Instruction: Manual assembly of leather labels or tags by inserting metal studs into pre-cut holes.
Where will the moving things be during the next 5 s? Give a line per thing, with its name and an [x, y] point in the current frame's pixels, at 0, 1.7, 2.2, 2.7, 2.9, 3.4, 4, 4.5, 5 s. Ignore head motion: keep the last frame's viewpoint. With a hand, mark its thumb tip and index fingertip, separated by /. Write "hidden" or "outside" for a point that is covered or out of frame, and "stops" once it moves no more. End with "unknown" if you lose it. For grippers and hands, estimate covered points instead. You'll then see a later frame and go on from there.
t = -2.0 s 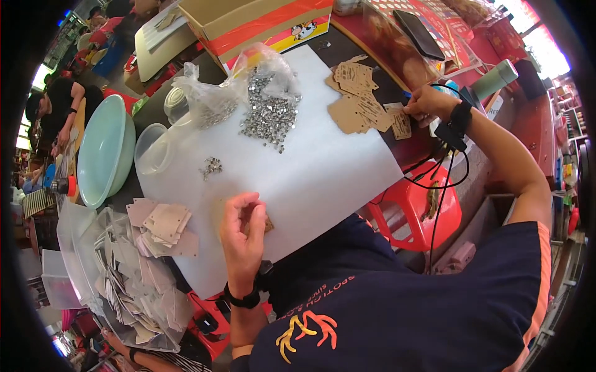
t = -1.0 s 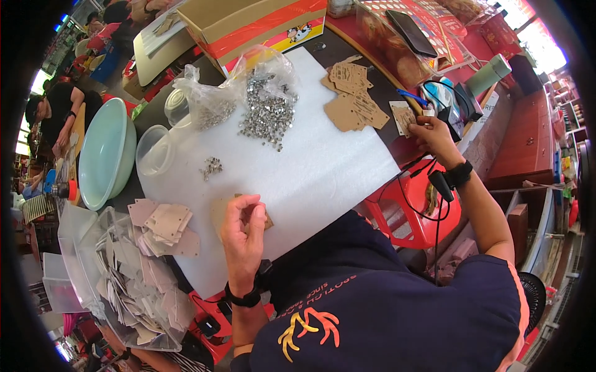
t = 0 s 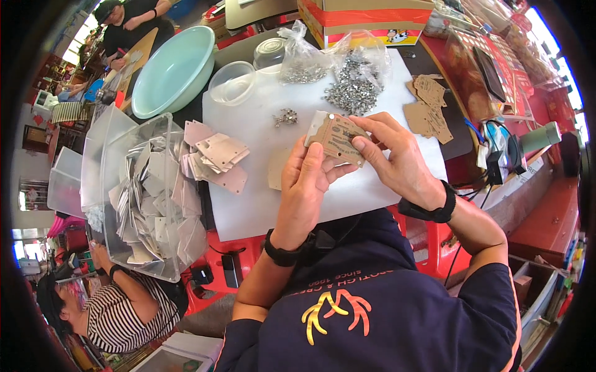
brown printed leather tag with pale backing: [335, 139] [257, 192] [262, 188] [263, 182] [264, 180] [270, 170] [268, 173] [270, 176] [267, 181]
left hand: [315, 144]/[331, 128] [254, 194]/[262, 181] [263, 192]/[268, 177] [263, 186]/[270, 170] [263, 184]/[271, 168] [270, 174]/[276, 158] [266, 175]/[273, 161] [270, 178]/[277, 164] [267, 183]/[273, 167]
right hand: [358, 142]/[355, 120] [305, 111]/[307, 109] [303, 117]/[307, 113] [329, 132]/[331, 129] [327, 129]/[327, 127] [331, 132]/[333, 131] [348, 101]/[347, 98] [314, 122]/[313, 119] [284, 124]/[285, 123]

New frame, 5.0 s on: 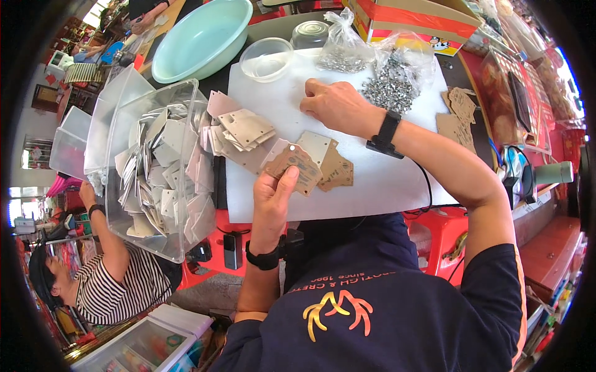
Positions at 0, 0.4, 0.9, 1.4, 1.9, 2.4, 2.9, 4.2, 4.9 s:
brown printed leather tag with pale backing: [292, 167] [293, 166] [297, 162] [294, 161] [298, 159] [309, 153] [310, 153] [327, 133] [333, 137]
left hand: [294, 169]/[300, 154] [293, 169]/[301, 153] [297, 163]/[305, 148] [295, 163]/[303, 148] [299, 160]/[308, 146] [308, 154]/[316, 138] [310, 156]/[319, 140] [325, 136]/[336, 120] [334, 142]/[342, 128]
right hand: [315, 110]/[317, 110] [318, 108]/[320, 106] [315, 112]/[315, 109] [320, 112]/[321, 110] [357, 111]/[357, 108] [357, 113]/[357, 109] [358, 114]/[358, 111] [354, 118]/[351, 124] [357, 133]/[348, 138]

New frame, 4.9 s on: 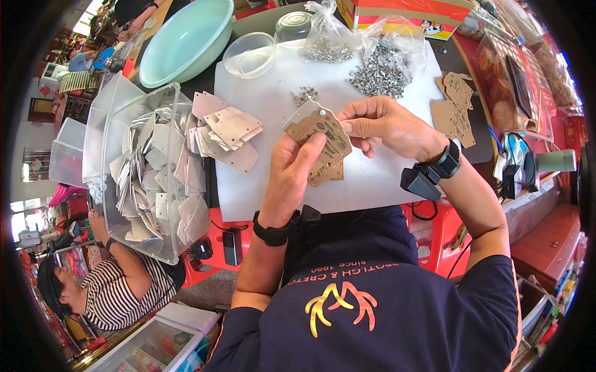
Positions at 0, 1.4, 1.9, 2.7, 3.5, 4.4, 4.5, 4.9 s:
brown printed leather tag with pale backing: [318, 131] [311, 130] [309, 127] [304, 128] [286, 140] [293, 140] [293, 139] [297, 135]
left hand: [318, 136]/[327, 121] [324, 135]/[326, 119] [321, 134]/[319, 119] [320, 134]/[315, 119] [303, 140]/[305, 131] [302, 142]/[309, 129] [304, 141]/[312, 129] [311, 139]/[316, 125]
right hand: [343, 125]/[334, 131] [343, 136]/[332, 132] [344, 121]/[334, 131] [335, 137]/[328, 131] [352, 101]/[351, 99] [351, 125]/[355, 123] stops

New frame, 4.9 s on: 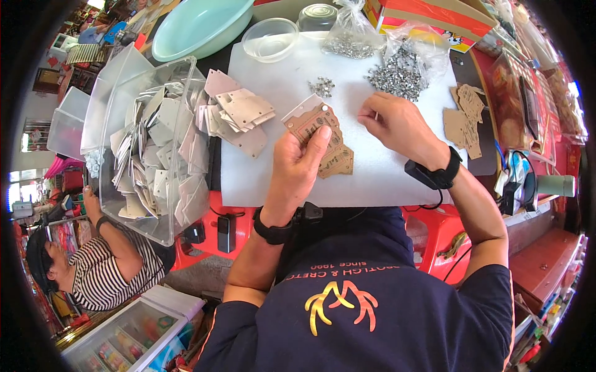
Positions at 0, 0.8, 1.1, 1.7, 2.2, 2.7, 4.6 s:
brown printed leather tag with pale backing: [313, 124] [318, 118] [318, 120] [318, 119] [320, 121] [321, 122] [487, 148]
left hand: [327, 129]/[333, 117] [334, 122]/[339, 111] [334, 126]/[335, 111] [333, 123]/[338, 111] [337, 125]/[338, 112] [336, 126]/[337, 112] [341, 142]/[340, 131]
right hand: [367, 119]/[368, 119] [351, 126]/[353, 122] [348, 128]/[343, 118] [351, 128]/[357, 120] [352, 128]/[356, 122] [349, 128]/[354, 124] [498, 151]/[493, 156]

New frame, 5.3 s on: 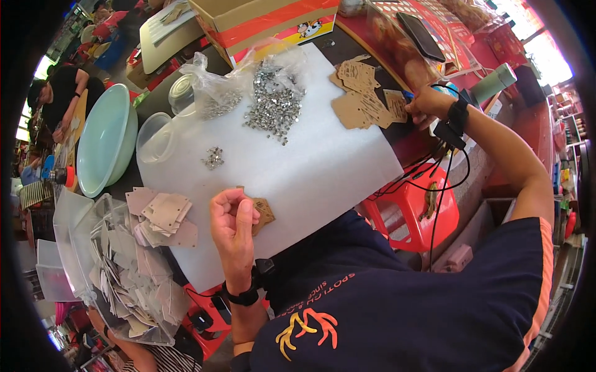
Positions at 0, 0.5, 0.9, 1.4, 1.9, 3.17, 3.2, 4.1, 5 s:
brown printed leather tag with pale backing: [396, 105] [393, 105] [403, 99] [418, 83] [314, 128] [199, 233] [199, 233] [201, 229] [190, 200]
left hand: [246, 202]/[241, 191] [243, 217]/[244, 209] outside outside outside [216, 236]/[215, 222] [216, 236]/[214, 221] [217, 234]/[214, 216] [205, 202]/[213, 193]
right hand: [405, 108]/[410, 112] [403, 101]/[410, 108] [404, 95]/[406, 94] [419, 79]/[421, 74] [313, 107]/[312, 97] [226, 130]/[230, 127] [227, 133]/[232, 130] [212, 143]/[214, 139] [239, 158]/[230, 160]

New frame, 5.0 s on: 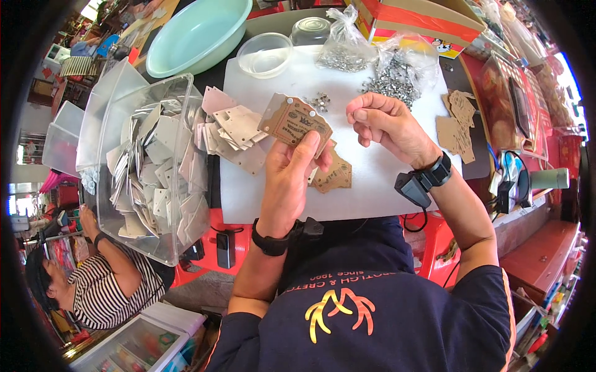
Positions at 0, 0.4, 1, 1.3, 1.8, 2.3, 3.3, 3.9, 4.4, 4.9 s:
brown printed leather tag with pale backing: [294, 125] [304, 115] [314, 114] [311, 113] [307, 113] [310, 113] [308, 118] [310, 123] [318, 133] [331, 141]
left hand: [313, 134]/[321, 131] [319, 123]/[325, 122] [330, 121]/[335, 116] [328, 124]/[334, 114] [323, 121]/[329, 115] [323, 121]/[331, 112] [331, 124]/[327, 111] [329, 129]/[331, 117] [338, 149]/[332, 125] [345, 157]/[349, 149]
right hand: [360, 115]/[347, 112] [362, 114]/[352, 112] [354, 126]/[348, 93] [349, 127]/[348, 95] [347, 122]/[341, 97] [348, 123]/[346, 96] [351, 122]/[353, 98] [352, 127]/[352, 106] [354, 146]/[347, 147] [365, 158]/[359, 157]

